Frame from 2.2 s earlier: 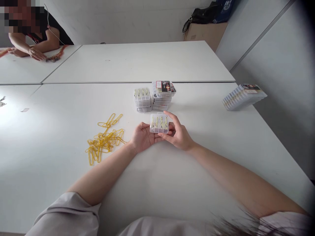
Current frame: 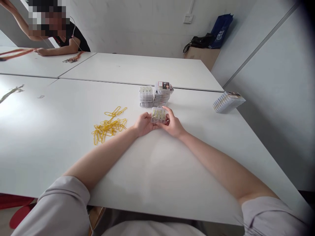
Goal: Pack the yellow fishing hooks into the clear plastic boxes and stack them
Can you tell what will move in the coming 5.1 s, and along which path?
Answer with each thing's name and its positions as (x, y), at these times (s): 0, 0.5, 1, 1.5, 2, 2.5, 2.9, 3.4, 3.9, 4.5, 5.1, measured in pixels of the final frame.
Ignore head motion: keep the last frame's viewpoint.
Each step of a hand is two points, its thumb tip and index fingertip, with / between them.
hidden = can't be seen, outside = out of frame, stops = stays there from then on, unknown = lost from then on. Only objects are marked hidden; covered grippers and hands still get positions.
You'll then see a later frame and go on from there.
left hand: (151, 117)/(163, 111) (153, 116)/(163, 110) (152, 117)/(162, 110) (152, 114)/(165, 113) (162, 116)/(162, 114) (159, 114)/(158, 114) (160, 115)/(156, 115) (160, 116)/(157, 114) (159, 115)/(159, 113) (145, 105)/(148, 109) (147, 105)/(150, 107)
right hand: (157, 124)/(162, 107) (157, 123)/(162, 107) (157, 123)/(162, 108) (156, 123)/(162, 107) (160, 120)/(161, 106) (163, 119)/(155, 114) (164, 121)/(156, 116) (165, 120)/(155, 116) (163, 118)/(158, 115) (157, 123)/(157, 112) (161, 116)/(162, 121)

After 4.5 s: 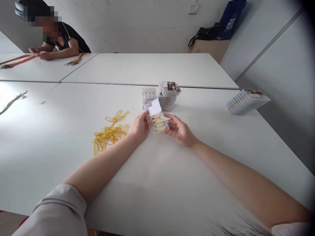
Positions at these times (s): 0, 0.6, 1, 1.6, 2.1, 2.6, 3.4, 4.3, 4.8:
clear plastic box of yellow fishing hooks: (159, 123) (159, 120) (160, 121) (160, 121) (160, 120) (160, 120) (161, 128) stops
left hand: (149, 109)/(152, 113) (151, 109)/(154, 111) (158, 113)/(160, 115) (158, 113)/(159, 114) (158, 113)/(161, 114) (155, 111)/(161, 115) (157, 121)/(160, 121) (168, 129)/(171, 123) (168, 129)/(171, 123)
right hand: (163, 131)/(162, 116) (167, 122)/(168, 127) (168, 121)/(167, 127) (164, 126)/(163, 128) (164, 126)/(163, 128) (164, 126)/(162, 128) (173, 116)/(171, 119) (164, 129)/(167, 114) (164, 129)/(167, 114)

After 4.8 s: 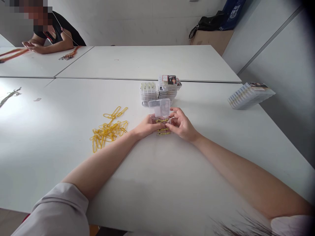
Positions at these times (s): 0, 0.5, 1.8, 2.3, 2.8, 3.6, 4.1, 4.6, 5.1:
clear plastic box of yellow fishing hooks: (162, 125) (163, 124) (163, 124) (164, 125) (164, 124) (160, 116) stops
left hand: (169, 125)/(171, 119) (168, 124)/(171, 121) (160, 115)/(168, 120) (167, 126)/(169, 116) (168, 128)/(167, 114) (156, 111)/(160, 108) (157, 112)/(163, 108) (165, 120)/(162, 111) (166, 122)/(161, 112)
right hand: (165, 125)/(167, 110) (165, 125)/(168, 111) (164, 124)/(169, 114) (165, 124)/(168, 111) (166, 122)/(167, 111) (165, 124)/(166, 123) (166, 122)/(167, 124) (163, 125)/(166, 129) (162, 126)/(164, 129)

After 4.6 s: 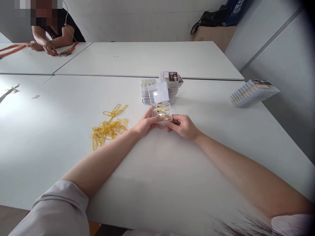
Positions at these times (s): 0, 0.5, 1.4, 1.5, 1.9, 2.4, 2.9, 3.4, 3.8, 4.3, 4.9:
clear plastic box of yellow fishing hooks: (162, 113) (161, 113) (163, 116) (163, 116) (163, 116) (163, 116) (164, 116) (164, 117) (164, 119) stops
left hand: (166, 118)/(163, 109) (167, 120)/(161, 110) (167, 123)/(164, 111) (168, 123)/(164, 111) (169, 123)/(165, 112) (170, 124)/(164, 111) (169, 125)/(165, 112) (169, 124)/(165, 112) (168, 119)/(165, 114) (161, 112)/(164, 115) (160, 110)/(165, 117)
right hand: (164, 123)/(166, 127) (163, 124)/(164, 127) (164, 123)/(167, 131) (164, 123)/(167, 131) (163, 125)/(167, 130) (164, 126)/(171, 132) (163, 126)/(169, 132) (167, 117)/(166, 123) (165, 120)/(164, 123) (164, 121)/(164, 125) (167, 117)/(164, 122)

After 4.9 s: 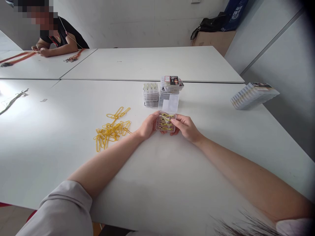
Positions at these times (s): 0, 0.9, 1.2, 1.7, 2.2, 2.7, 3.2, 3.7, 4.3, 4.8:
left hand: (162, 113)/(167, 119) (168, 122)/(168, 119) (166, 121)/(167, 119) (165, 122)/(167, 120) (170, 121)/(167, 119) (166, 121)/(166, 119) (169, 120)/(167, 119) (167, 121)/(166, 119) (168, 126)/(168, 119) (168, 121)/(167, 119)
right hand: (169, 119)/(166, 124) (168, 120)/(168, 126) (168, 120)/(168, 126) (168, 121)/(168, 126) (168, 123)/(173, 129) (168, 122)/(172, 128) (168, 123)/(172, 129) (168, 122)/(173, 129) (169, 121)/(170, 127) (169, 121)/(170, 127)

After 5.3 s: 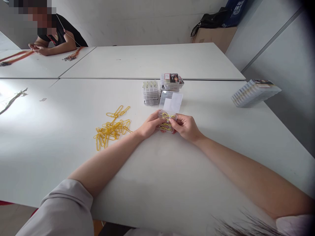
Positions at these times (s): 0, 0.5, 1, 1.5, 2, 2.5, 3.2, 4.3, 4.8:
clear plastic box of yellow fishing hooks: (167, 122) (167, 121) (167, 121) (167, 122) (167, 122) (167, 122) (171, 112) stops
left hand: (168, 119)/(166, 117) (168, 120)/(166, 118) (173, 120)/(169, 117) (172, 117)/(169, 117) (169, 119)/(168, 118) (163, 110)/(168, 118) (162, 115)/(164, 115) (164, 118)/(169, 117) (165, 119)/(169, 117)
right hand: (168, 120)/(170, 126) (168, 121)/(172, 127) (168, 121)/(172, 127) (169, 120)/(171, 126) (169, 119)/(168, 125) (173, 116)/(171, 126) (185, 106)/(178, 118) stops

